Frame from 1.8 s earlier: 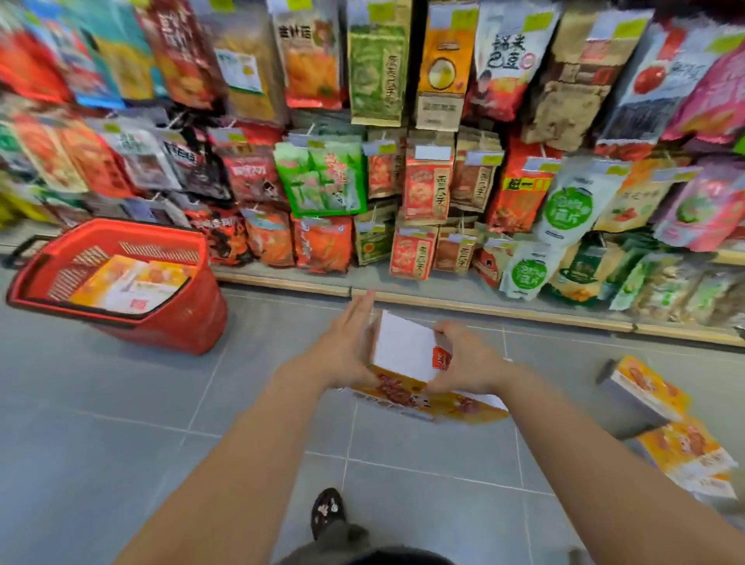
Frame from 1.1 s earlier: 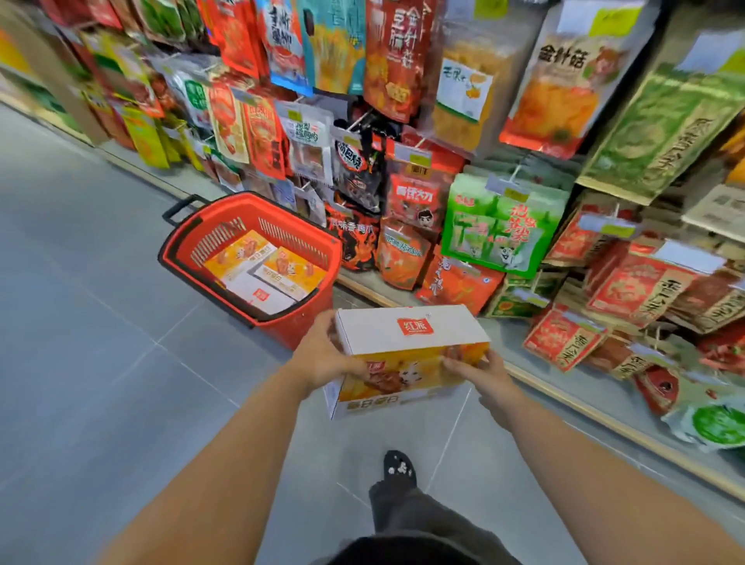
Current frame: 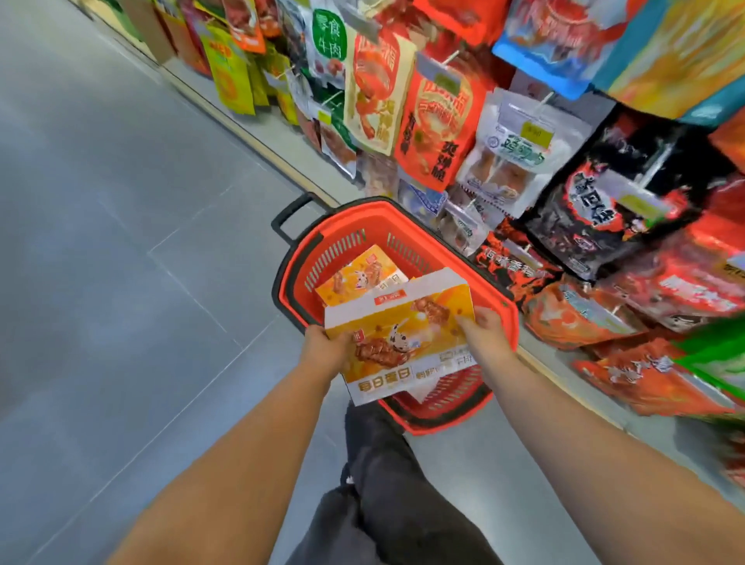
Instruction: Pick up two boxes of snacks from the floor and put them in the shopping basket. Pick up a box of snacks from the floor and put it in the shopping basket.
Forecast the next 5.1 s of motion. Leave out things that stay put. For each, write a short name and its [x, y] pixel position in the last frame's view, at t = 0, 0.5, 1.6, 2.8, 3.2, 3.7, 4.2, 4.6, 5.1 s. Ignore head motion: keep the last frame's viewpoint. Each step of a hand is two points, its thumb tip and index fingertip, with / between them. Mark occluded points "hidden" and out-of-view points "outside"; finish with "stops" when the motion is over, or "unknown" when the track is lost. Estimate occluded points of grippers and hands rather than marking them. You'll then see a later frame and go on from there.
red shopping basket: [393, 309] [393, 309] [403, 299] [566, 435] [603, 471] stops
yellow and white snack box: [402, 335] [362, 293] [530, 406] stops
left hand: [350, 332]/[344, 332] [338, 281]/[321, 291] [319, 350]/[345, 335] [491, 508]/[516, 495] [581, 564]/[585, 543] outside outside outside outside
right hand: [456, 319]/[454, 316] [382, 242]/[388, 252] [358, 384]/[375, 369] [540, 552]/[553, 528] outside/[609, 559] outside outside outside outside

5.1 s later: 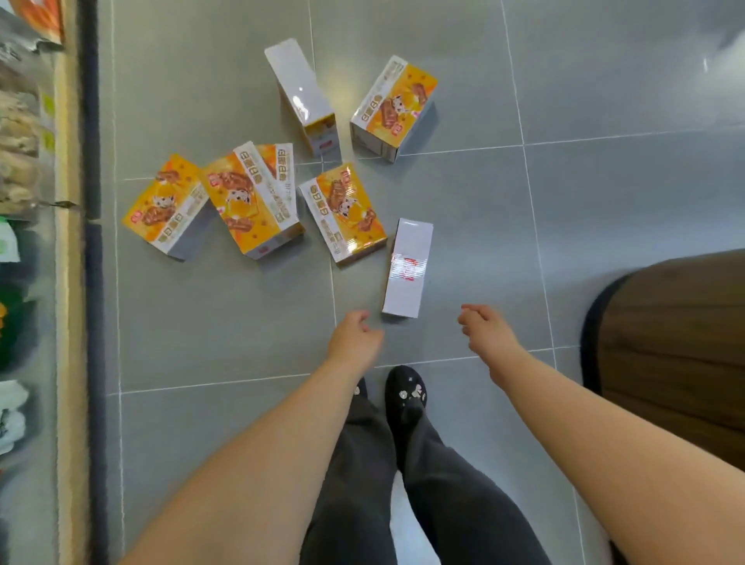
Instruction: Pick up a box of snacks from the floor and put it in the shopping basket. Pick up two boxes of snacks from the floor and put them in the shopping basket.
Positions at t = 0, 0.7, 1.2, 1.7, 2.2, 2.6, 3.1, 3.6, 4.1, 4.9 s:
yellow and white snack box: [407, 268] [408, 255] [297, 298] outside outside outside outside outside outside outside
left hand: [375, 329]/[365, 312] [419, 274]/[387, 244] [251, 374]/[228, 256] unknown
right hand: [464, 314]/[459, 308] [432, 252]/[417, 265] [352, 270]/[379, 205] unknown

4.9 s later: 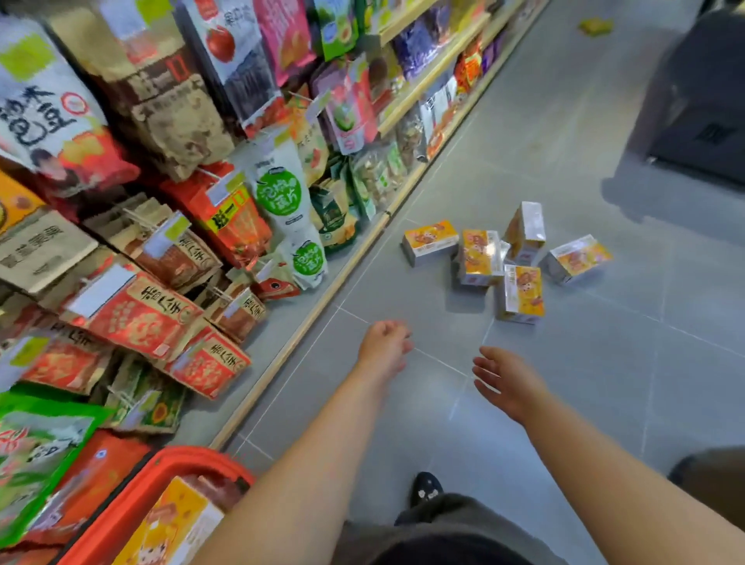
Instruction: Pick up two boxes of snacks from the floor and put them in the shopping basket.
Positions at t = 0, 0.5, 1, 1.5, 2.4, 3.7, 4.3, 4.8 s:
yellow and white snack box: [477, 256] [477, 256] [477, 256] [477, 256] [490, 239] [424, 241] [263, 529] outside
left hand: [407, 327]/[409, 327] [473, 255]/[474, 253] [496, 180]/[496, 184] [489, 189]/[489, 192] [486, 210]/[478, 209] [445, 209]/[353, 223] [249, 546]/outside outside
right hand: [478, 350]/[477, 352] [531, 294]/[528, 298] [549, 229]/[543, 233] [532, 220]/[531, 219] [508, 245]/[502, 249] [429, 227]/[361, 210] [278, 480]/[208, 455] outside/[42, 549]

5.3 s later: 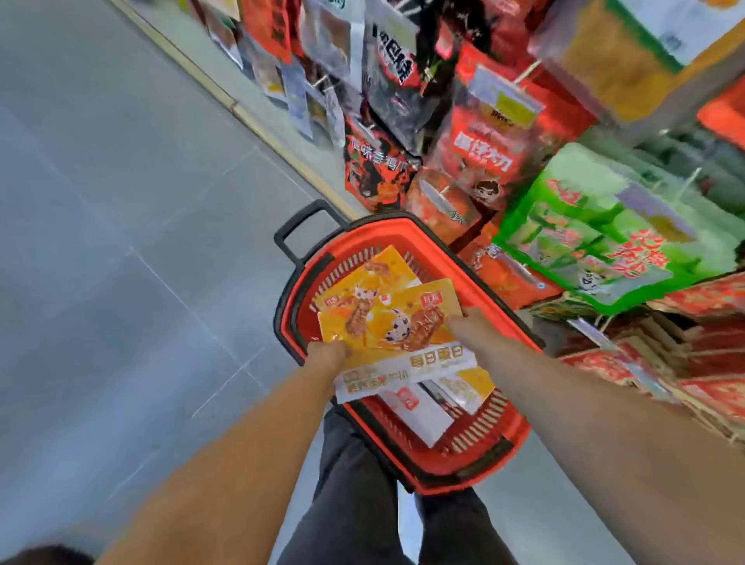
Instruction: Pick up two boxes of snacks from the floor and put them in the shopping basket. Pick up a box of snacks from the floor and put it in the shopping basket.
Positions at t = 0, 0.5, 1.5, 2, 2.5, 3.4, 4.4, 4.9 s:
yellow and white snack box: [398, 340] [362, 282] [367, 286] stops
left hand: [354, 353]/[340, 353] [342, 313]/[328, 310] outside outside outside outside outside outside
right hand: [445, 318]/[442, 319] [395, 260]/[409, 248] outside outside outside outside outside outside

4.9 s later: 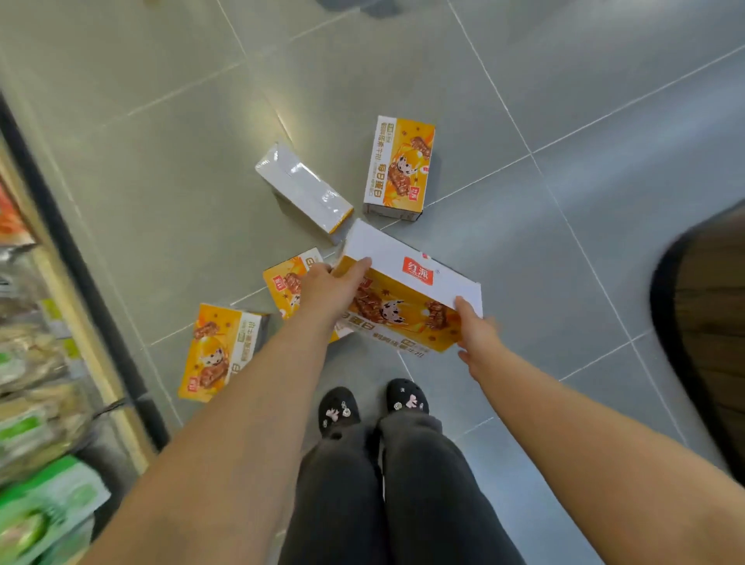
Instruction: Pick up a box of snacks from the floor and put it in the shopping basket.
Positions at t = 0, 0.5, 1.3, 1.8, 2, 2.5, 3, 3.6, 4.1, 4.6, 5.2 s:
yellow and white snack box: [407, 289] [281, 407] outside outside outside outside outside outside outside stops
left hand: [368, 253]/[344, 268] outside unknown
right hand: [457, 294]/[471, 314] [378, 385]/[410, 304] unknown

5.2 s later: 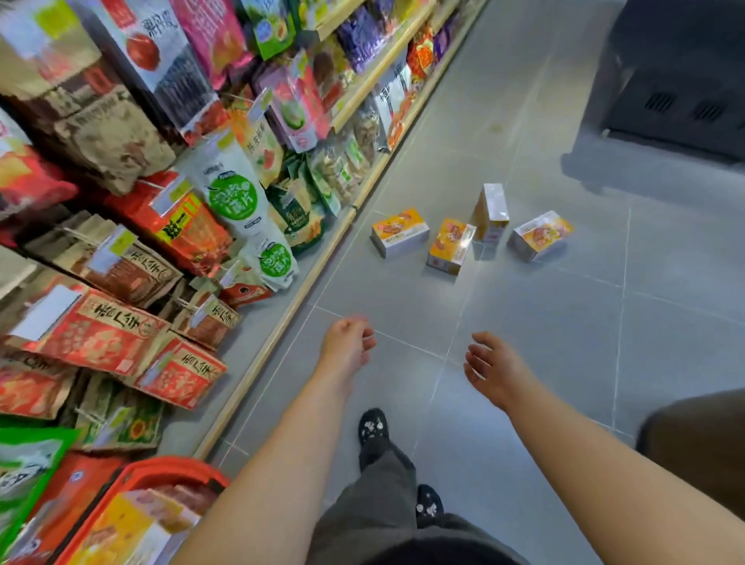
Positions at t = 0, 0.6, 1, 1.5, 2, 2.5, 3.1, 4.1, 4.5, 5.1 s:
yellow and white snack box: [452, 246] [452, 246] [452, 246] [452, 246] [452, 246] [453, 217] [436, 134] [407, 388] [320, 505] outside
left hand: [364, 326]/[368, 318] [402, 204]/[408, 200] [433, 164]/[434, 168] [445, 162]/[447, 164] [446, 222]/[447, 224] [452, 194]/[438, 201] [450, 93]/[415, 89] [444, 354]/[360, 366] outside outside
right hand: [468, 337]/[466, 342] [486, 237]/[485, 241] [510, 185]/[509, 188] [492, 177]/[490, 180] [470, 229]/[473, 238] [477, 191]/[465, 210] [469, 103]/[449, 133] [439, 341]/[368, 349] [350, 442]/[272, 449] [167, 550]/[99, 537]

